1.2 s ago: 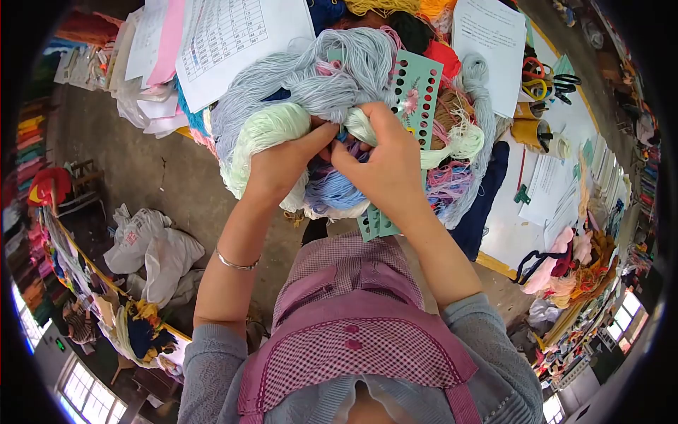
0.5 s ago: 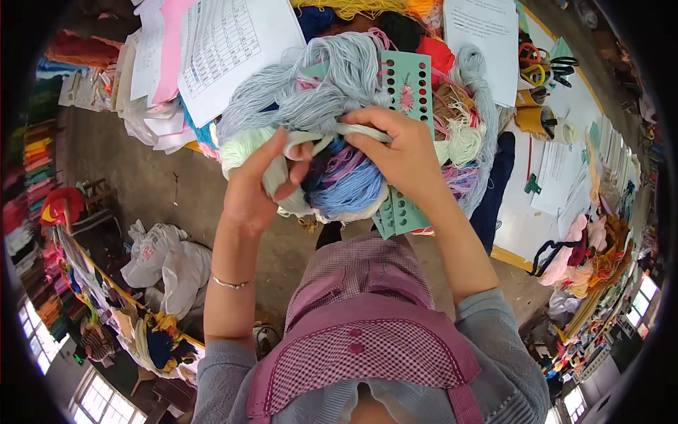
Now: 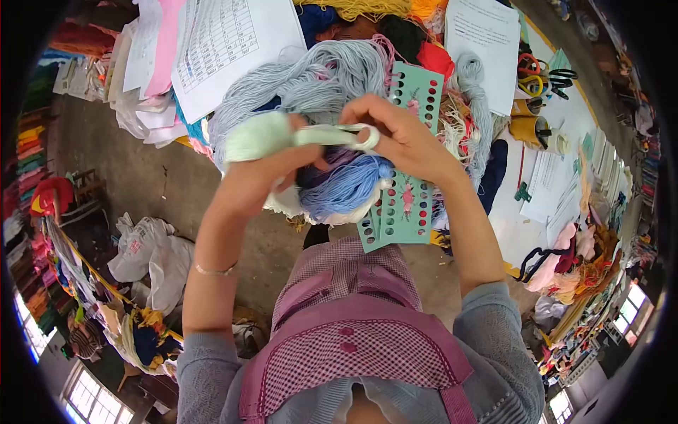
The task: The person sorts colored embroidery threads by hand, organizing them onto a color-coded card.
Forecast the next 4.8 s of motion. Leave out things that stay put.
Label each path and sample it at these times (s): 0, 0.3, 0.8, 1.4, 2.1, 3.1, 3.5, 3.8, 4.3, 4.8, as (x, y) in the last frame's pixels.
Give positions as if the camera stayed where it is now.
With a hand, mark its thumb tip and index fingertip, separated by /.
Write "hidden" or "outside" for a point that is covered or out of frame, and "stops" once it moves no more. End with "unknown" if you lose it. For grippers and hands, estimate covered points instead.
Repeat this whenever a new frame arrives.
pale green thread skein: (263, 138) (168, 184) (249, 163) (257, 155) (248, 167) (192, 315) (196, 327) (183, 322) (194, 320) (205, 310)
left hand: (307, 146)/(311, 134) (137, 163)/(131, 147) (312, 149)/(308, 143) (313, 145)/(316, 135) (297, 147)/(298, 127) (259, 338)/(314, 310) (282, 363)/(325, 337) (247, 342)/(312, 305) (271, 331)/(283, 299) (297, 325)/(301, 299)
right hand: (356, 140)/(348, 121) (357, 143)/(353, 126) (341, 142)/(339, 130) (345, 142)/(340, 132) (337, 155)/(340, 128) (315, 348)/(306, 329) (322, 349)/(313, 329) (362, 348)/(342, 330) (318, 355)/(312, 336) (340, 338)/(334, 325)

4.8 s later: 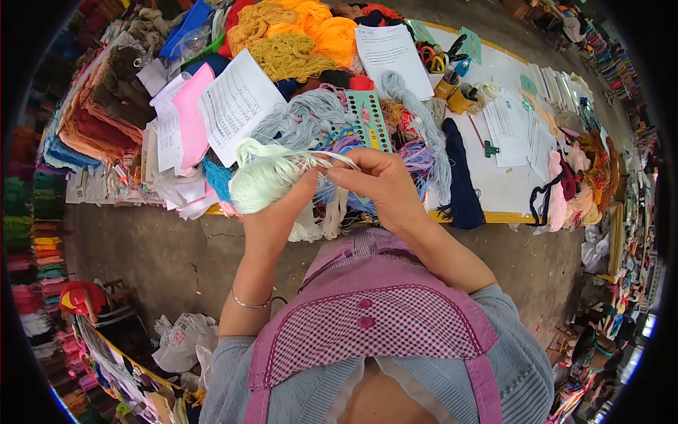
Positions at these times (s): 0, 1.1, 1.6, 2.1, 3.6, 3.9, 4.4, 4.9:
pale green thread skein: (263, 178) (266, 178) (263, 175) (266, 181) (268, 177) (266, 177) (277, 184) (268, 170)
left hand: (312, 175)/(310, 163) (283, 152)/(314, 145) (304, 170)/(312, 153) (307, 171)/(312, 149) (320, 175)/(322, 152) (318, 173)/(319, 154) (316, 178)/(318, 156) (298, 156)/(315, 147)
right hand: (336, 176)/(332, 174) (322, 173)/(311, 162) (338, 160)/(327, 155) (325, 168)/(314, 162) (341, 176)/(335, 175) (337, 172)/(328, 170) (333, 162)/(324, 165) (344, 159)/(335, 152)

